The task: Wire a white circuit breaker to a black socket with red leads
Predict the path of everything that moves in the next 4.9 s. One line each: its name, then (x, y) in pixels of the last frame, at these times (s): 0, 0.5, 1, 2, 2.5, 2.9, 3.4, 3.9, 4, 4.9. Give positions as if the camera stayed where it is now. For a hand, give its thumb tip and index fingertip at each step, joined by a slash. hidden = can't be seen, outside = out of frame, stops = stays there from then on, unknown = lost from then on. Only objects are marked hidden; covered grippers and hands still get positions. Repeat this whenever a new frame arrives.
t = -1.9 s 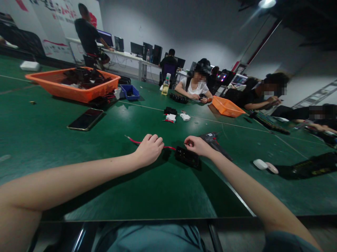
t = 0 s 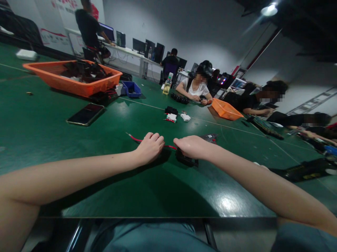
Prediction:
black and red cordless drill: (211, 139) (210, 142) (210, 143) (246, 143) (235, 149) (232, 150) stops
right hand: (183, 149)/(177, 147) (197, 146)/(197, 146) (207, 148)/(216, 146) (246, 139)/(231, 141) (228, 146)/(219, 150) (225, 146)/(216, 152) stops

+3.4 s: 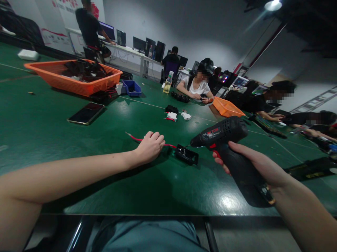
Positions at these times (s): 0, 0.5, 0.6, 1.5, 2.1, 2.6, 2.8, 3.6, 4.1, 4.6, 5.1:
black and red cordless drill: (231, 149) (231, 149) (231, 149) (231, 149) (231, 149) (231, 149) (231, 150) (233, 143) (206, 138) (207, 140) (217, 146)
right hand: (223, 145)/(215, 150) (223, 145)/(215, 150) (223, 145)/(215, 150) (224, 145)/(216, 150) (223, 144)/(215, 150) (224, 144)/(215, 151) (224, 144)/(215, 151) (230, 137)/(218, 142) (203, 143)/(210, 145) (205, 144)/(212, 141) (195, 165)/(193, 147)

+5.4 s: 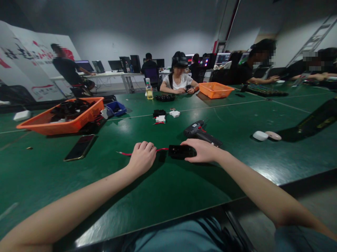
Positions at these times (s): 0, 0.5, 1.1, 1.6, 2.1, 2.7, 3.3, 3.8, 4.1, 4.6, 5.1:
left hand: (156, 152)/(154, 151) (154, 152)/(154, 151) (155, 151)/(154, 151) (164, 167)/(164, 164) (166, 207)/(154, 200) (167, 235)/(155, 230) (164, 225)/(154, 221) (166, 218)/(157, 213) (167, 211)/(157, 206) (168, 209)/(155, 203) (169, 208)/(155, 203)
right hand: (187, 160)/(181, 146) (185, 155)/(177, 142) (184, 156)/(178, 141) (185, 152)/(180, 139) (162, 202)/(171, 193) (167, 236)/(175, 219) (162, 228)/(174, 213) (163, 218)/(174, 204) (162, 210)/(173, 198) (161, 205)/(172, 196) (160, 203)/(173, 196)

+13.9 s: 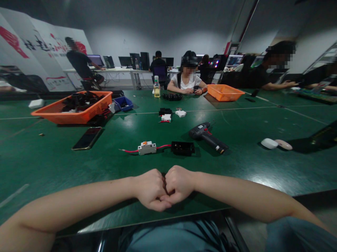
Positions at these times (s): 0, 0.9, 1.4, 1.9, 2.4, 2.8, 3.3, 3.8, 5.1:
black socket box: (183, 148) (183, 148) (183, 148) (183, 148) (183, 148) (183, 148) (178, 142) (147, 125) (125, 124)
white circuit breaker with red leads: (147, 148) (147, 148) (145, 147) (144, 146) (143, 145) (143, 145) (140, 146) (119, 143) (113, 153)
left hand: (169, 206)/(156, 201) (169, 205)/(157, 200) (169, 157)/(167, 155) (174, 154)/(176, 146) (172, 154)/(175, 146) (170, 151)/(175, 145) (170, 148)/(170, 142) (145, 132)/(140, 132) (126, 128)/(121, 132)

